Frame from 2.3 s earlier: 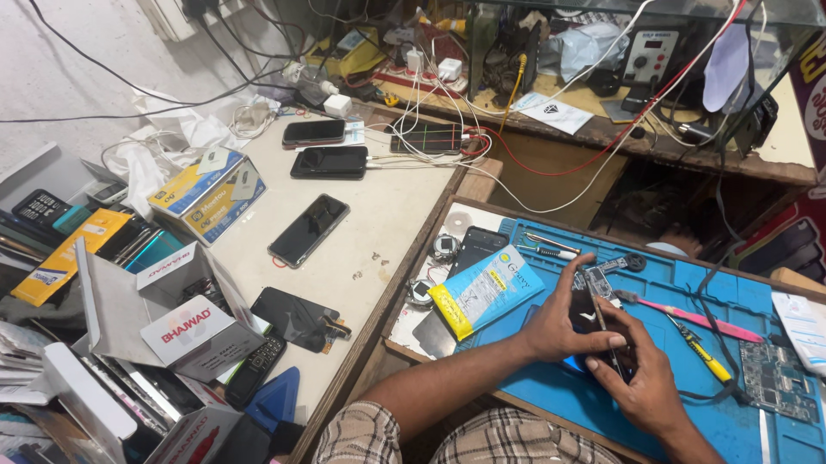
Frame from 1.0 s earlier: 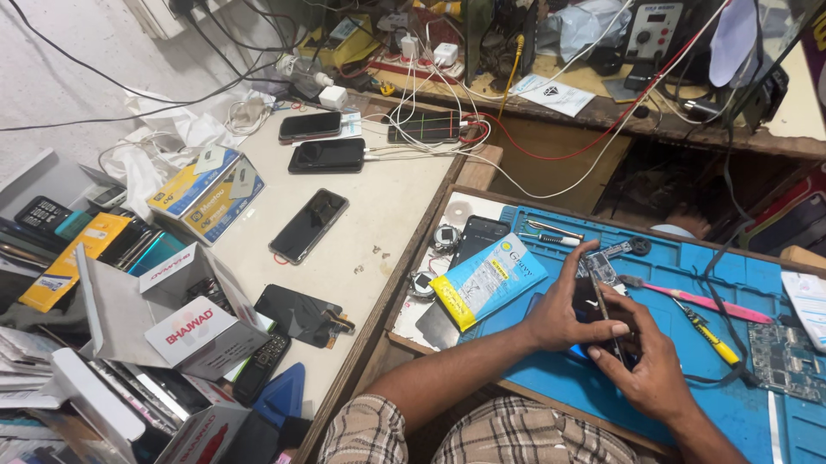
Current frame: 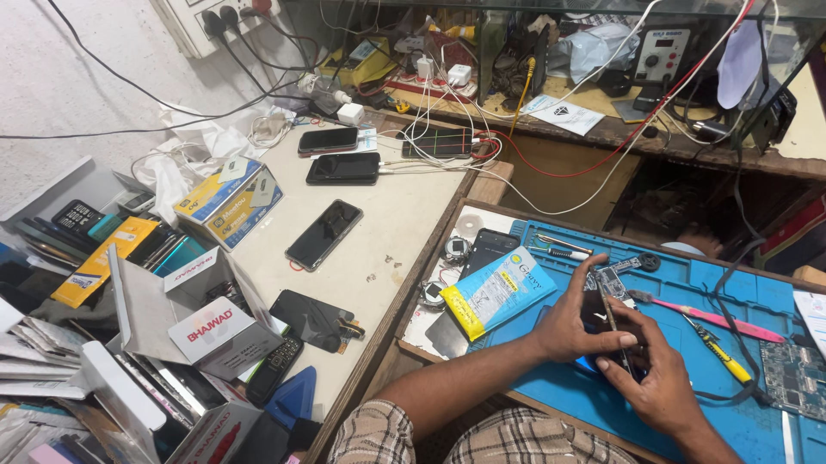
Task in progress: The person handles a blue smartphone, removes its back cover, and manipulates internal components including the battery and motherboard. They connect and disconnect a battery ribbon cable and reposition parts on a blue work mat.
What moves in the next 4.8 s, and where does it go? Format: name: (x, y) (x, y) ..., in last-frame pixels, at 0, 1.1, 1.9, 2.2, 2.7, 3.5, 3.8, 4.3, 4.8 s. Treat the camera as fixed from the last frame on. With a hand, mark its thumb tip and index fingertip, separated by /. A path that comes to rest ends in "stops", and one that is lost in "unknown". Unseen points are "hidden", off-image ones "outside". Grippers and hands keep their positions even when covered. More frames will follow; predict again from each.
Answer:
opened smartphone with exposed battery: (607, 326) (609, 324) (609, 325) (609, 323) (608, 325) (612, 326) (608, 328) (627, 326) (632, 329)
left hand: (624, 344)/(598, 259) (624, 344)/(599, 258) (624, 344)/(600, 258) (625, 343)/(599, 256) (627, 344)/(599, 256) (628, 344)/(600, 257) (624, 346)/(595, 259) (644, 342)/(616, 252) (647, 346)/(620, 251)

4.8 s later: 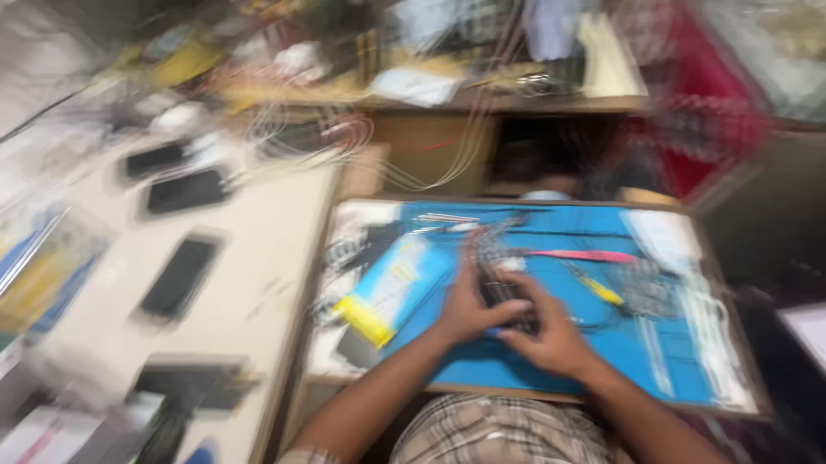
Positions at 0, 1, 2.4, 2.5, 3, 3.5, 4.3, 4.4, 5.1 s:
opened smartphone with exposed battery: (506, 299) (488, 302) stops
left hand: (520, 311)/(481, 230) (505, 318)/(468, 243) (505, 323)/(468, 245) (505, 322)/(468, 246) stops

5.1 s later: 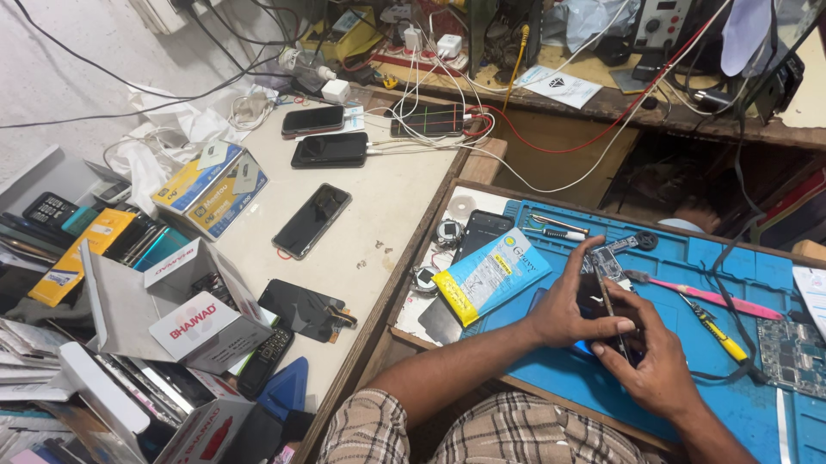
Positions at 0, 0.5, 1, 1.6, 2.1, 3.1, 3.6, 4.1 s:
opened smartphone with exposed battery: (604, 311) (603, 311) (605, 312) (605, 307) (610, 308) (644, 306) (597, 329) (612, 334)
left hand: (621, 331)/(595, 242) (621, 330)/(594, 241) (623, 332)/(597, 238) (623, 329)/(597, 237) (626, 328)/(599, 239) outside/(692, 445) (590, 384)/(616, 319) (568, 358)/(594, 303)
right hand: (594, 349)/(611, 291) (593, 349)/(610, 292) (594, 349)/(612, 293) (594, 347)/(612, 291) (602, 349)/(617, 290) (622, 342)/(641, 291) (597, 371)/(602, 318) (663, 322)/(684, 300)

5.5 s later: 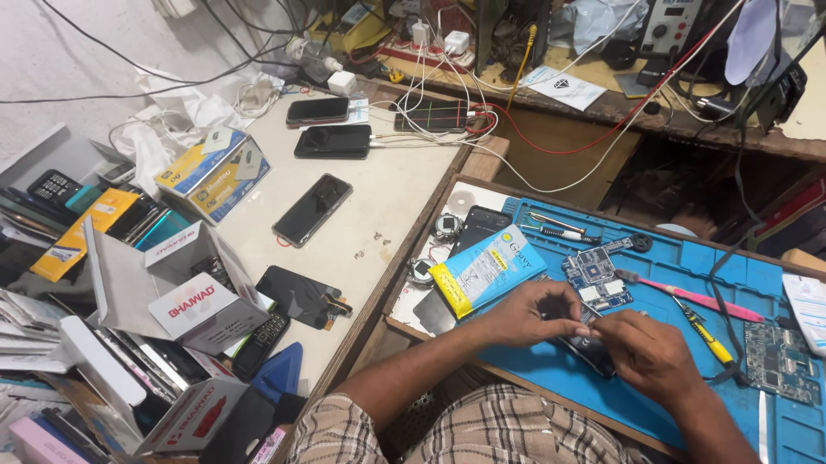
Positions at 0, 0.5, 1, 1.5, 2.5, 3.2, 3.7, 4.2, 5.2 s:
opened smartphone with exposed battery: (577, 335) (570, 325) (574, 316) stops
left hand: (579, 333)/(574, 322) (587, 334)/(578, 330) (588, 332)/(582, 332) (602, 347)/(589, 350) (607, 341)/(599, 309) (609, 350)/(595, 343) (610, 355)/(601, 348) (601, 350)/(600, 337) (604, 339)/(610, 332)
right hand: (601, 336)/(596, 324) (603, 336)/(591, 317) (648, 330)/(628, 349) (636, 319)/(628, 345) (690, 315)/(671, 337) (664, 309)/(648, 330) (664, 304)/(649, 322) (655, 301)/(644, 319) (664, 320)/(645, 340)

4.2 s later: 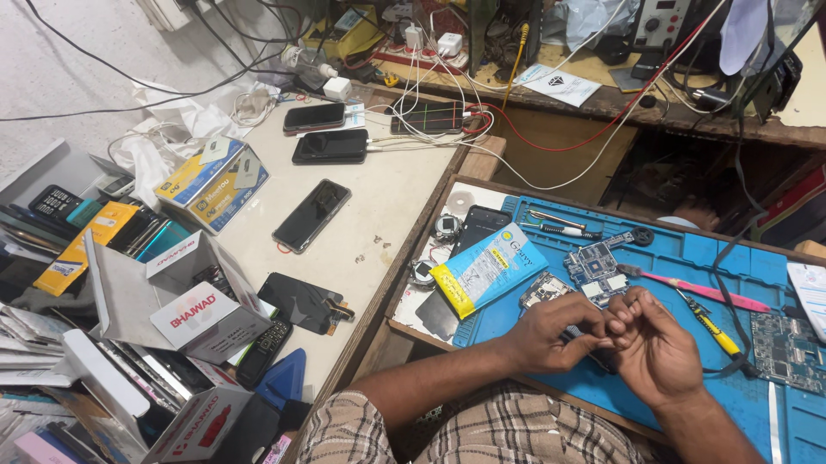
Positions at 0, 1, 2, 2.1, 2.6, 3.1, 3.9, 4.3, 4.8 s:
left hand: (600, 344)/(598, 331) (603, 334)/(608, 326) (598, 346)/(603, 347) (601, 346)/(607, 346) (606, 324)/(615, 329) (618, 324)/(652, 337) (611, 346)/(602, 349) (613, 353)/(606, 358) (614, 365)/(611, 364)
right hand: (652, 295)/(641, 313) (660, 312)/(643, 333) (601, 404)/(609, 393) (601, 404)/(605, 391) (594, 390)/(623, 380) (631, 358)/(626, 350) (653, 349)/(642, 367) (635, 332)/(630, 354) (613, 345)/(627, 353)

